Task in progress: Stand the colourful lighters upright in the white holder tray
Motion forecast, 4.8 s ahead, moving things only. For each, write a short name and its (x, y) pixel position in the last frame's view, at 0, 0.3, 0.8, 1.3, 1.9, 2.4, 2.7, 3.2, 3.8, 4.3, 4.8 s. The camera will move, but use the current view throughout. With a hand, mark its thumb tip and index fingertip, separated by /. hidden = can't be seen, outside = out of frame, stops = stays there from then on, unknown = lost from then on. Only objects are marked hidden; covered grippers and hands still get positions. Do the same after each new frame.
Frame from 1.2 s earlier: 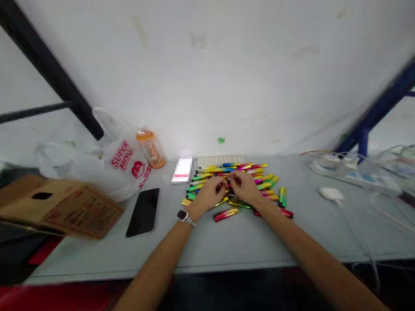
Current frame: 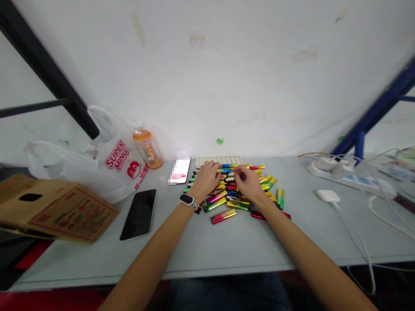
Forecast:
blue and gold lighter: hidden hidden hidden (230, 168) (232, 162) (230, 177) (226, 177) stops
left hand: (219, 173)/(221, 170) (223, 173)/(224, 169) (222, 170)/(224, 169) (218, 164)/(217, 163) (216, 169)/(215, 169) (221, 177)/(221, 177) (221, 179)/(221, 179) (223, 180)/(222, 180) (223, 181)/(223, 180) (222, 180)/(223, 181) (223, 180)/(223, 184)
right hand: (235, 175)/(232, 173) (239, 173)/(236, 172) (242, 170)/(238, 166) (236, 173)/(233, 170) (229, 161)/(226, 162) (232, 168)/(230, 182) (228, 172)/(231, 186) (229, 175)/(231, 187) stops

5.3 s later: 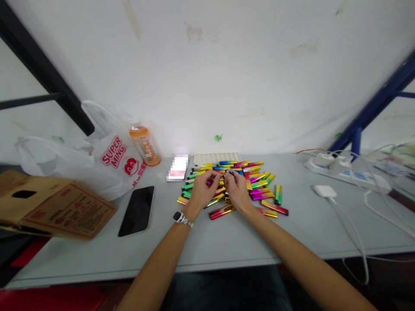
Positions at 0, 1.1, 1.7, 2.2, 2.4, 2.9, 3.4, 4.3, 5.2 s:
blue and gold lighter: (224, 174) (216, 165) (194, 150) stops
blue and gold lighter: hidden hidden hidden hidden hidden hidden (206, 166) (207, 170) (215, 178)
left hand: (221, 176)/(221, 180) (210, 180)/(211, 182) (201, 181)/(202, 181) (201, 180)/(202, 182) (201, 180)/(201, 182) (199, 180)/(200, 182) (188, 171)/(190, 173) (210, 163)/(210, 165) (207, 170)/(211, 183)
right hand: (226, 173)/(227, 182) (217, 167)/(219, 166) (196, 145)/(196, 144) (195, 146)/(195, 146) (192, 148)/(194, 146) (193, 155)/(194, 144) (203, 170)/(203, 167) (207, 179)/(214, 180) (223, 170)/(217, 188)

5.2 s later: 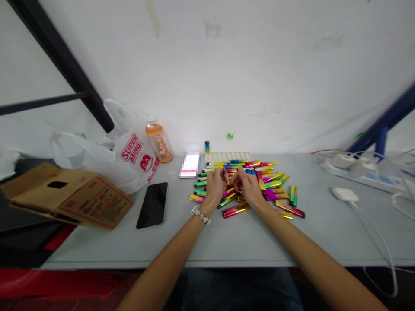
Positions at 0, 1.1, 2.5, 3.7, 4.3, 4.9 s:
blue and gold lighter: (230, 176) (229, 176) (220, 162) (210, 148) stops
right hand: (239, 168)/(231, 186) (241, 168)/(229, 188) (224, 165)/(223, 164) (211, 143)/(210, 144) (212, 151)/(209, 142) (218, 169)/(215, 167)

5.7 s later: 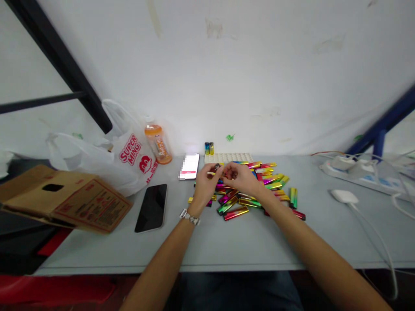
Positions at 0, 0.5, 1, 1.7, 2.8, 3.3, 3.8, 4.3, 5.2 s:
blue and gold lighter: (222, 174) (226, 174) (228, 176) (227, 177) (227, 177) (229, 176) (227, 176) (224, 166) (215, 149)
right hand: (223, 179)/(225, 176) (230, 175)/(232, 180) (229, 179)/(232, 187) (229, 181)/(232, 188) (228, 182)/(231, 189) (228, 180)/(227, 179) (228, 176)/(228, 178) (229, 160)/(230, 160) (217, 144)/(215, 145)

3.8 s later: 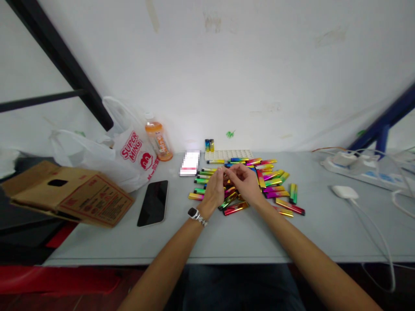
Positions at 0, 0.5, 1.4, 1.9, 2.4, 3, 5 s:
blue and gold lighter: (226, 171) (224, 162) (215, 146) stops
blue and gold lighter: hidden hidden (213, 162) (213, 162) (213, 162) (238, 159) hidden
right hand: (227, 171)/(228, 173) (228, 156)/(229, 156) (216, 141)/(215, 141) (218, 154)/(216, 142) (216, 166)/(217, 162) (232, 158)/(229, 160) unknown

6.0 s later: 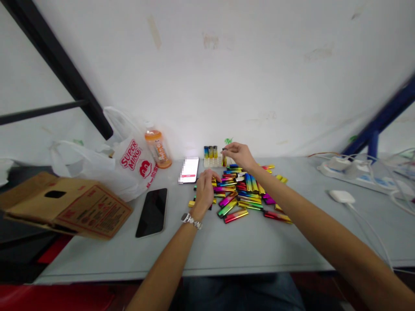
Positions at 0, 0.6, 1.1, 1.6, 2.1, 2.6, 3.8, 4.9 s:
blue and gold lighter: (224, 159) (219, 152) stops
blue and gold lighter: hidden hidden hidden hidden hidden (236, 165) (246, 174) (243, 177)
left hand: (209, 171)/(220, 182) (210, 170)/(218, 181) (213, 171)/(218, 182) (214, 171)/(217, 182) (215, 172)/(218, 183) (215, 170)/(218, 184) (222, 173)/(226, 186) (225, 174)/(227, 188)
right hand: (222, 153)/(224, 151) (219, 147)/(218, 146) (222, 149)/(220, 147) (223, 149)/(219, 148) (232, 158)/(223, 150) (240, 169)/(239, 165) (241, 168)/(240, 182) (236, 172)/(237, 183)

